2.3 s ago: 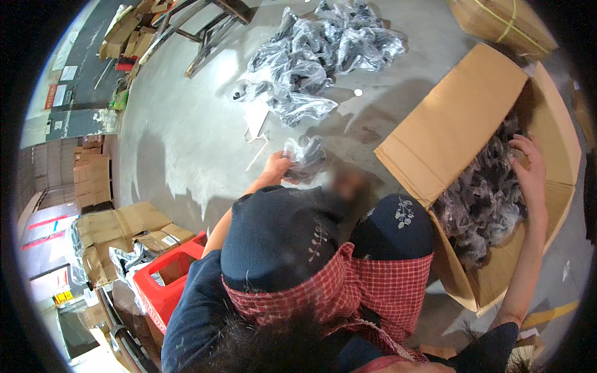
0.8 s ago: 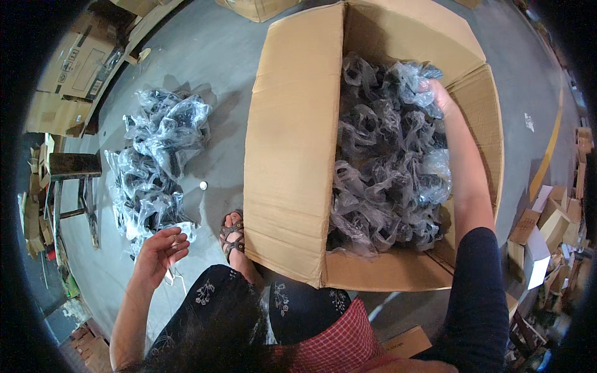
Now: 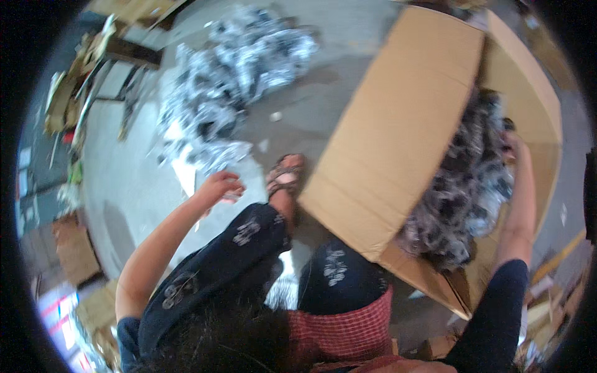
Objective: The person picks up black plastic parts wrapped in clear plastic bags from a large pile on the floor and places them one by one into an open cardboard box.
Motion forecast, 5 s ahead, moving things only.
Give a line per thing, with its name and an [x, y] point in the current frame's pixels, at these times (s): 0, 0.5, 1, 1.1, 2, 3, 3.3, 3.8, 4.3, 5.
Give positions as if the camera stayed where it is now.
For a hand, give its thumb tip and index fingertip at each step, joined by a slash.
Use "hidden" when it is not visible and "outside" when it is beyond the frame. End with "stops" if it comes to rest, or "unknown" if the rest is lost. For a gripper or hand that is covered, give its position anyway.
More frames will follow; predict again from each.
black part in clear plastic bag: [497, 126] [492, 111] stops
black part in clear plastic bag: hidden [212, 121] [210, 126] [204, 119] [527, 114] [516, 143] [508, 183] stops
black part in clear plastic bag: hidden hidden hidden hidden hidden [233, 132] [240, 134] [261, 121] [397, 96] [512, 141]
left hand: [238, 182]/[237, 178] [202, 116]/[200, 108] [195, 132]/[197, 122] [186, 125]/[185, 117] [245, 120]/[244, 101] [229, 153]/[215, 125] [237, 136]/[232, 131] [250, 117]/[248, 111] [395, 165]/[418, 119] [233, 161]/[233, 142]
right hand: [500, 130]/[498, 138] [496, 128]/[492, 129] [506, 132]/[511, 127] [510, 120]/[514, 109] [513, 127]/[523, 127] [520, 126]/[526, 109] [410, 118]/[397, 113] [358, 123]/[347, 104] [401, 112]/[410, 73] [507, 143]/[513, 136]

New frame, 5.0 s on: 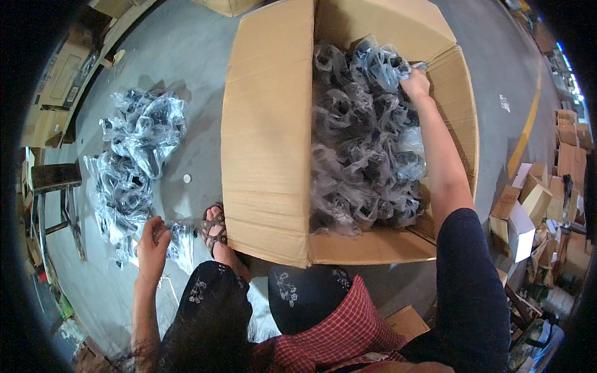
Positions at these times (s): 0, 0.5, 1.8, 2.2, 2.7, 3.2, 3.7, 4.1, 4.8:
black part in clear plastic bag: [183, 242] [183, 242] [220, 149] [272, 163] [361, 111] [357, 143] hidden hidden hidden
black part in clear plastic bag: hidden hidden hidden [139, 245] [139, 245] [139, 245] [146, 238] [212, 182] [304, 135]
left hand: [166, 235]/[159, 219] [176, 247]/[164, 221] [188, 169]/[189, 172] [237, 199]/[246, 190] [164, 229]/[167, 222] [160, 263]/[149, 261] [143, 241]/[141, 239] [162, 200]/[151, 194] [164, 188]/[179, 196]
right hand: [403, 77]/[407, 68] [398, 78]/[405, 78] [229, 237]/[220, 174] [268, 196]/[265, 153] [354, 130]/[349, 117] [354, 148]/[341, 118] [328, 146]/[312, 138] [204, 231]/[199, 192] [315, 155]/[314, 134]

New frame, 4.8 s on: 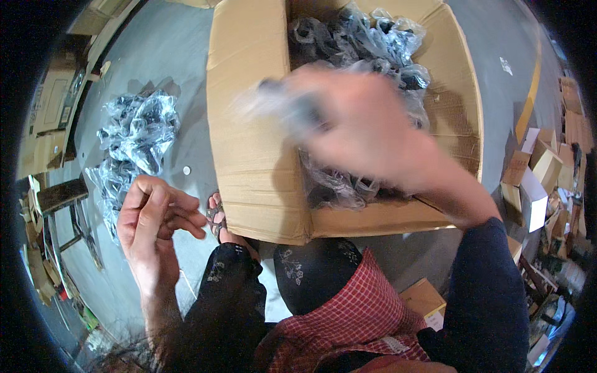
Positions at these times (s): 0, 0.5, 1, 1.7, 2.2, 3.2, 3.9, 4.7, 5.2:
black part in clear plastic bag: [285, 107] [370, 94] [378, 90] [383, 95] hidden hidden hidden hidden hidden
black part in clear plastic bag: [135, 250] [135, 250] [130, 267] [140, 246] [144, 221] [358, 153] [360, 182] hidden hidden
black part in clear plastic bag: hidden hidden hidden hidden hidden [125, 222] [129, 226] [112, 233] [168, 200]
left hand: [153, 183]/[170, 189] [153, 252]/[144, 252] [155, 256]/[133, 266] [134, 256]/[129, 254] [112, 276]/[106, 258] [146, 234]/[144, 222] [144, 229]/[139, 229] [124, 236]/[125, 232] [184, 218]/[224, 243]
right hand: [301, 127]/[298, 106] [384, 103]/[384, 89] [400, 102]/[397, 71] [434, 87]/[426, 79] [215, 201]/[191, 179] [359, 152]/[345, 130] [369, 165]/[349, 149] [384, 160]/[349, 127] [205, 187]/[176, 173]

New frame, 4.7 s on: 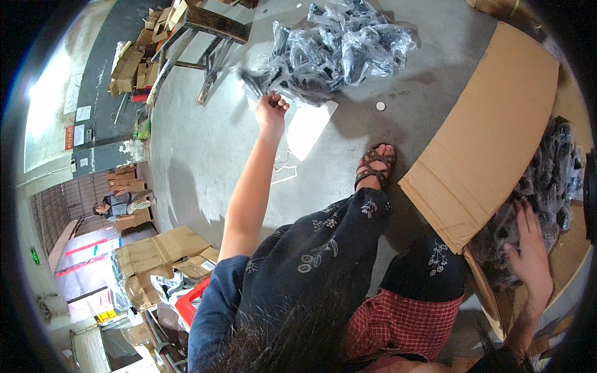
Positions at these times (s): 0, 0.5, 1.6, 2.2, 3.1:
black part in clear plastic bag: [260, 83] [459, 137] [508, 254] [520, 257] hidden
black part in clear plastic bag: [308, 91] [308, 91] [308, 91] [319, 92] [465, 271]
left hand: [270, 96]/[274, 93] [449, 160]/[449, 205] [302, 117]/[297, 113] [314, 93]/[308, 90] [436, 250]/[463, 243]
right hand: [515, 246]/[520, 205] [467, 155]/[465, 125] [504, 260]/[513, 244] [535, 273]/[548, 242] [487, 277]/[480, 239]

